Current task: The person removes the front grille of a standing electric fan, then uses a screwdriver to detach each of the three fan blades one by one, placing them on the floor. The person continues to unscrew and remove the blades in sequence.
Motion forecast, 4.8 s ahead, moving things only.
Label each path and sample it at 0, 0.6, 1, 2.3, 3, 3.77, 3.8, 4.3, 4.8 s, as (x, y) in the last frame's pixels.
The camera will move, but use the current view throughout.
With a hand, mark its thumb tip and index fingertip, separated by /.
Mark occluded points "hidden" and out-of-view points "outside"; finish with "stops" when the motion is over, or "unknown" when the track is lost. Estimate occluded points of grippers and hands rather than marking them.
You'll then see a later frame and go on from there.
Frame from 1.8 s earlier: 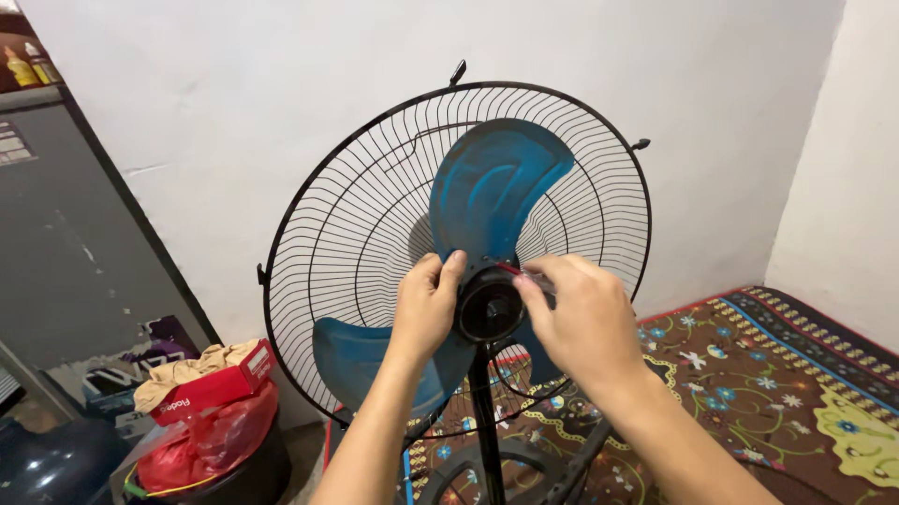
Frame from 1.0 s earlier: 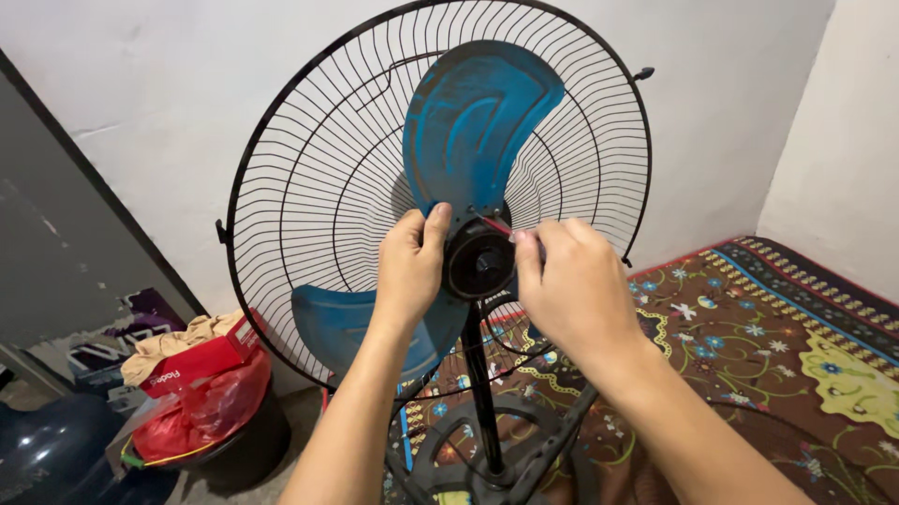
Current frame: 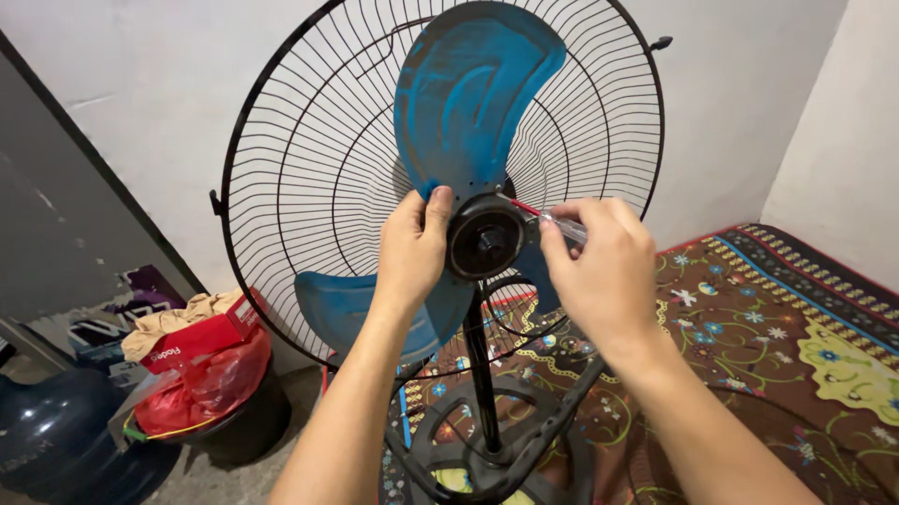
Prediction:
red screwdriver with clear handle: (548, 219) (535, 213) (526, 210) (524, 209) (528, 206) (529, 206) (530, 207) (538, 210) (504, 235)
blue fan blade: (468, 95) (459, 94) (453, 94) (454, 97) (452, 102) (456, 99) (456, 100) (452, 101) (446, 101)
right hand: (547, 221)/(559, 210) (537, 219)/(547, 207) (536, 209)/(548, 232) (527, 221)/(547, 230) (542, 206)/(555, 231) (539, 210)/(550, 219) (537, 215)/(551, 217) (537, 210)/(555, 218) (500, 237)/(511, 232)

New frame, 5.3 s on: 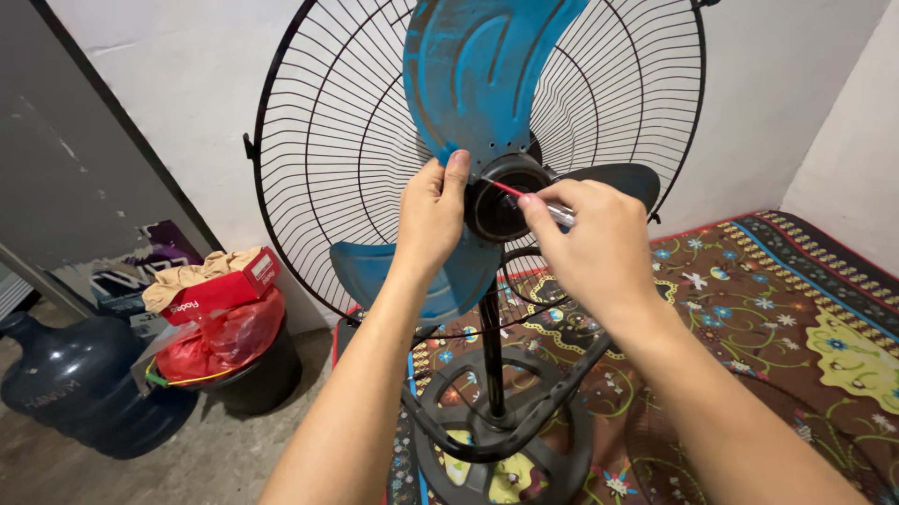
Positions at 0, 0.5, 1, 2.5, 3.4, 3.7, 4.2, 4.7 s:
red screwdriver with clear handle: (531, 201) (525, 201) (512, 198) (518, 195) (513, 196) (526, 196) (520, 193) (522, 203)
right hand: (524, 199)/(538, 197) (520, 202)/(533, 202) (517, 195)/(528, 220) (518, 201)/(539, 223) (519, 199)/(545, 223) (534, 200)/(544, 228) (528, 196)/(535, 229) (524, 198)/(553, 224)

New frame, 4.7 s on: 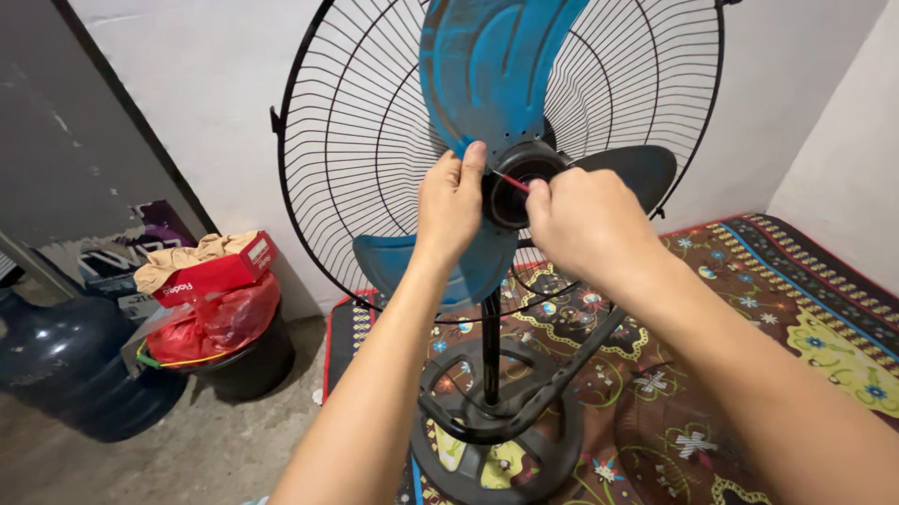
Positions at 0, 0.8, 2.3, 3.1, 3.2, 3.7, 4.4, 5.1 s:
red screwdriver with clear handle: (525, 189) (522, 190) outside outside outside outside outside outside
blue fan blade: (492, 55) (485, 57) (327, 485) outside outside outside stops
left hand: (479, 144)/(477, 175) (473, 143)/(477, 175) outside outside outside outside outside outside
right hand: (528, 184)/(555, 210) (518, 207)/(544, 193) outside outside outside outside outside outside

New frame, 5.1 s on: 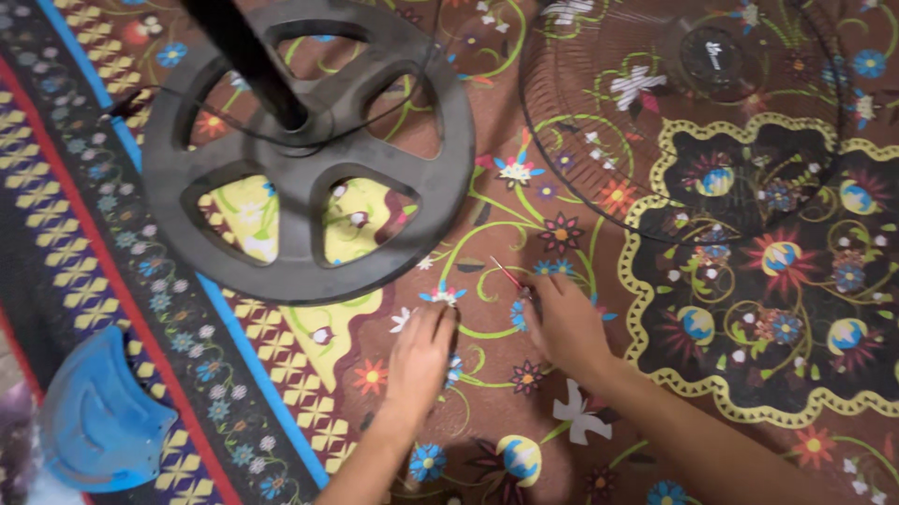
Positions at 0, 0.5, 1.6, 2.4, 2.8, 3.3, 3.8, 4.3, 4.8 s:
red screwdriver with clear handle: (521, 288) (489, 286) (323, 378) (339, 373) (478, 352) (483, 291) (406, 233) (431, 238) (467, 241)
round black wire front grille: (688, 87) (688, 87) (688, 87) (688, 87) (688, 87) (688, 87) (666, 99) (665, 84) (738, 45)
left hand: (444, 335)/(450, 308) (384, 344)/(385, 316) (224, 414)/(209, 395) (255, 401)/(246, 380) (454, 348)/(456, 326) (439, 304)/(440, 291) (371, 263)/(371, 257) (399, 264)/(397, 260) (434, 264)/(432, 257)
right hand: (525, 302)/(526, 283) (497, 306)/(498, 287) (331, 388)/(326, 373) (346, 381)/(342, 366) (487, 364)/(485, 350) (556, 303)/(552, 291) (625, 237)/(629, 226) (607, 215)/(611, 211) (758, 163)/(766, 166)

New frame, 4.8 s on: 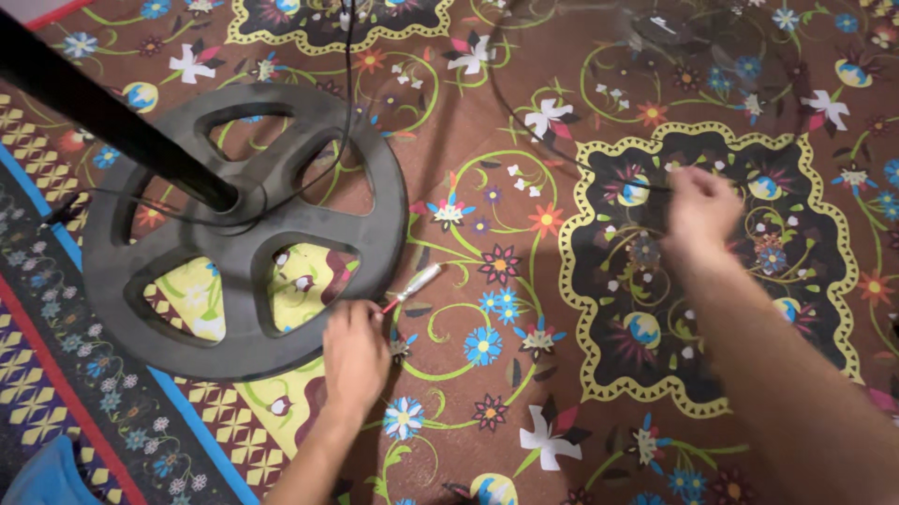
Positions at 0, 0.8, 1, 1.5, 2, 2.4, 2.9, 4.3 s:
red screwdriver with clear handle: (409, 290) (405, 356) (387, 405) (287, 491) (88, 430) outside hidden hidden
round black wire front grille: (649, 63) (613, 125) stops
left hand: (378, 319)/(375, 311) (368, 382)/(365, 370) (361, 420)/(356, 404) outside/(260, 501) outside unknown
right hand: (678, 172)/(686, 174) (470, 304)/(470, 297) (393, 415)/(387, 397) (301, 493)/(285, 484) (119, 446)/(121, 416) outside/(45, 421) unknown

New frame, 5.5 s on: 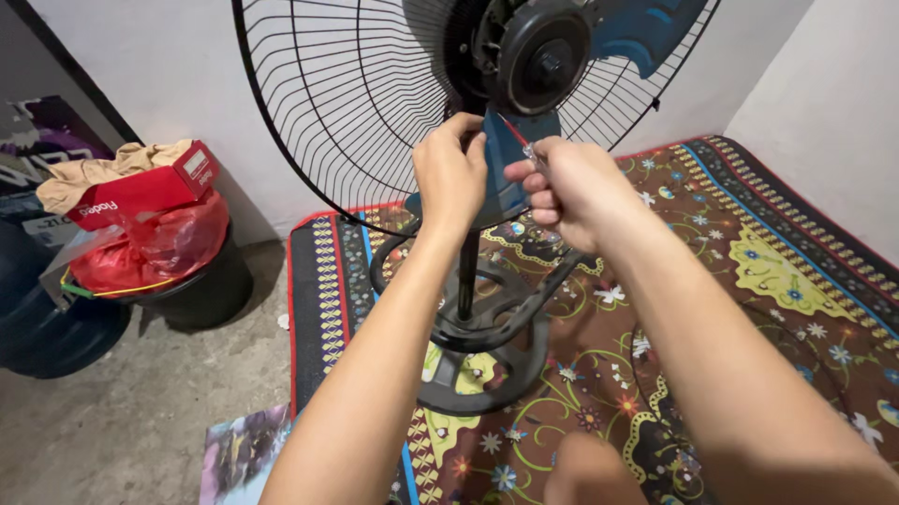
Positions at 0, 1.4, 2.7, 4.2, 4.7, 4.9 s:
red screwdriver with clear handle: (528, 150) (524, 139) (532, 149) (546, 164) (539, 155) (539, 144)
left hand: (480, 131)/(481, 121) (484, 137)/(485, 129) (488, 138)/(489, 129) (504, 141)/(495, 140) (511, 141)/(502, 139) (513, 136)/(502, 132)
right hand: (534, 135)/(520, 173) (524, 147)/(544, 160) (526, 155)/(542, 144) (553, 156)/(537, 184) (548, 164)/(541, 199) (547, 158)/(539, 183)

